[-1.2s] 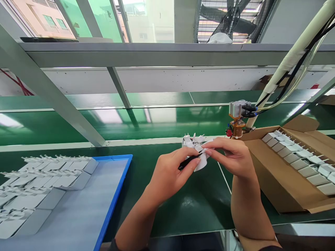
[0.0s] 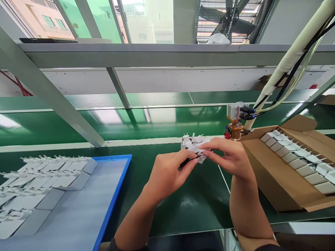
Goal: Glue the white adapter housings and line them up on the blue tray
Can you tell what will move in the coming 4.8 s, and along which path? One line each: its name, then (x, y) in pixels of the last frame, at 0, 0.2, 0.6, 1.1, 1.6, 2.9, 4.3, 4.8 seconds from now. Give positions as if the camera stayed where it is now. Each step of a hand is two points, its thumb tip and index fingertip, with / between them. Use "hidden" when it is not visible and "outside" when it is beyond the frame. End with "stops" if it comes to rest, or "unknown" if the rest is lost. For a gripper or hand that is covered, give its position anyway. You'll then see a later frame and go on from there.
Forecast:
black tweezers: (187, 161) (193, 161) (187, 162) (195, 157) hidden (122, 172) (154, 164) (154, 164)
white wiping cloth: (199, 151) (200, 154) (206, 157) (208, 150) (199, 162) (182, 167) (231, 192) (231, 192)
orange glue dispenser: (236, 130) (236, 130) (236, 130) (236, 130) (236, 130) (236, 130) (236, 130) (222, 144)
white adapter housing: hidden hidden hidden hidden hidden (188, 155) (187, 152) (182, 192)
left hand: (195, 160)/(195, 160) (195, 161)/(196, 162) (195, 162)/(195, 162) (196, 161)/(199, 165) (189, 154)/(194, 154) (133, 165)/(130, 162) (186, 158)/(183, 142) (174, 205)/(183, 191)
right hand: (205, 153)/(200, 151) (204, 153)/(200, 152) (213, 150)/(209, 150) (215, 146)/(211, 146) (210, 151)/(207, 148) (181, 180)/(165, 171) (236, 162)/(241, 149) (212, 161)/(214, 151)

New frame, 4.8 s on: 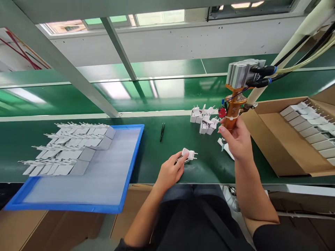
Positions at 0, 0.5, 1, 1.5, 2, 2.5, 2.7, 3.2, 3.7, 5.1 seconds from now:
orange glue dispenser: (233, 110) (204, 126) (204, 128) (204, 128) (197, 132) (199, 133) (201, 130) (221, 120) (234, 115) hidden
white adapter housing: (188, 155) (187, 164) (187, 168) (188, 168) (192, 170) (194, 170) (192, 163) (181, 165) (183, 171) (176, 187)
left hand: (181, 164)/(189, 155) (191, 169)/(188, 160) (192, 172)/(190, 163) (193, 173)/(191, 163) (201, 171)/(195, 161) (205, 171)/(197, 160) (200, 167)/(194, 160) (187, 168)/(183, 163) (188, 177)/(186, 167) (187, 194)/(179, 176)
right hand: (220, 128)/(223, 119) (179, 142)/(195, 138) (184, 145)/(196, 147) (181, 146)/(196, 149) (172, 150)/(190, 150) (179, 153)/(191, 148) (187, 153)/(191, 138) (199, 135)/(209, 130) (211, 129)/(224, 120) (169, 139)/(161, 137)

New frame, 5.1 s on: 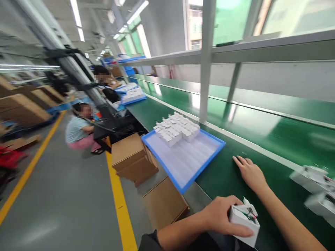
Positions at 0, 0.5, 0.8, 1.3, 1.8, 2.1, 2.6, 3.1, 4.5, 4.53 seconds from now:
black tweezers: hidden (285, 193) outside outside outside outside outside outside outside outside
white adapter housing: (245, 222) (249, 213) (271, 181) (302, 191) (308, 197) (310, 198) (309, 197) (309, 196) (302, 188) (300, 186)
left hand: (255, 243)/(245, 213) (258, 229)/(249, 204) (279, 193)/(273, 178) (311, 207)/(302, 187) (320, 215)/(307, 193) (321, 215)/(307, 193) (323, 217)/(310, 194) (323, 215)/(307, 193) (312, 204)/(308, 188) (312, 203)/(308, 188)
right hand: (243, 166)/(233, 158) (275, 191)/(267, 181) (328, 202)/outside outside outside outside outside outside outside outside

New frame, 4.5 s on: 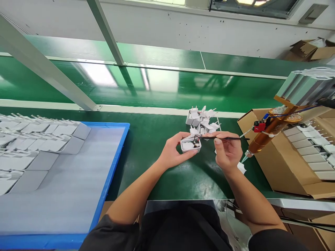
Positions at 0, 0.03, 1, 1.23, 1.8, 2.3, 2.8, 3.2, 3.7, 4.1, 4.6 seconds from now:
black tweezers: (220, 138) (221, 138) (258, 219) (278, 221) (206, 150) (204, 156) (203, 163) stops
white adapter housing: (191, 142) (189, 142) (183, 137) (183, 136) (179, 140) (187, 149) (177, 141) (176, 139) (176, 143) (173, 143) (172, 141)
left hand: (197, 152)/(193, 139) (197, 151)/(193, 139) (188, 133)/(184, 126) (185, 134)/(182, 124) (185, 144)/(178, 120) (194, 154)/(185, 125) (182, 149)/(176, 123) (179, 139)/(179, 122) (178, 143)/(182, 132) (179, 144)/(176, 140) (174, 146)/(174, 137)
right hand: (216, 141)/(218, 139) (216, 141)/(217, 138) (254, 217)/(250, 213) (262, 213)/(260, 209) (197, 143)/(192, 130) (194, 156)/(188, 147) (193, 152)/(190, 148) (193, 152)/(189, 147) (192, 151)/(189, 146) (192, 151)/(188, 145) (204, 140)/(199, 135)

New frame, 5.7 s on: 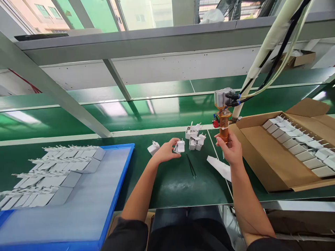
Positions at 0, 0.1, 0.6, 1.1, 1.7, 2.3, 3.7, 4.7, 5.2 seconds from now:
orange glue dispenser: (224, 124) (223, 127) (204, 145) (175, 164) (178, 165) (185, 162) (187, 156) (231, 131) (229, 129)
white adapter housing: (180, 146) (179, 163) (177, 188) (187, 188) (184, 193) (185, 193) (183, 190) (172, 182) (172, 186)
left hand: (180, 156)/(181, 141) (178, 172)/(183, 157) (174, 187)/(173, 174) (190, 197)/(186, 181) (190, 198)/(188, 186) (190, 200)/(189, 187) (190, 193)/(185, 186) (173, 183)/(177, 174) (177, 188)/(178, 178)
right hand: (218, 138)/(219, 132) (218, 140)/(218, 133) (202, 156)/(206, 151) (174, 172)/(185, 164) (171, 174)/(188, 167) (178, 174)/(187, 165) (183, 173)/(188, 164) (218, 153)/(236, 138) (220, 155)/(234, 142)

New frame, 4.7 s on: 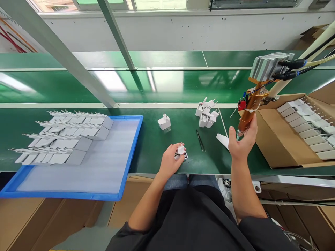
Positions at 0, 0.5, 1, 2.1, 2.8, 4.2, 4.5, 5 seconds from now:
orange glue dispenser: (252, 105) (250, 104) (249, 103) (252, 96) (252, 96) (221, 110) (214, 117) (218, 115)
white adapter housing: (181, 152) (182, 155) (182, 155) (164, 125) (164, 130) stops
white adapter housing: (211, 120) (211, 120) (211, 120) (215, 121) (198, 143) (187, 159) (189, 160) (191, 159)
left hand: (181, 153)/(185, 146) (184, 158)/(185, 150) (186, 157)/(185, 152) (176, 137)/(173, 128) (191, 145)/(190, 137) (190, 166)/(188, 154) (193, 165)/(191, 154) (195, 164)/(193, 154)
right hand: (230, 129)/(253, 114) (231, 131)/(250, 118) (232, 130)/(248, 119) (209, 127)/(223, 111) (198, 151)/(208, 130) (194, 130)/(208, 121) (183, 137)/(200, 127) (190, 137)/(202, 132)

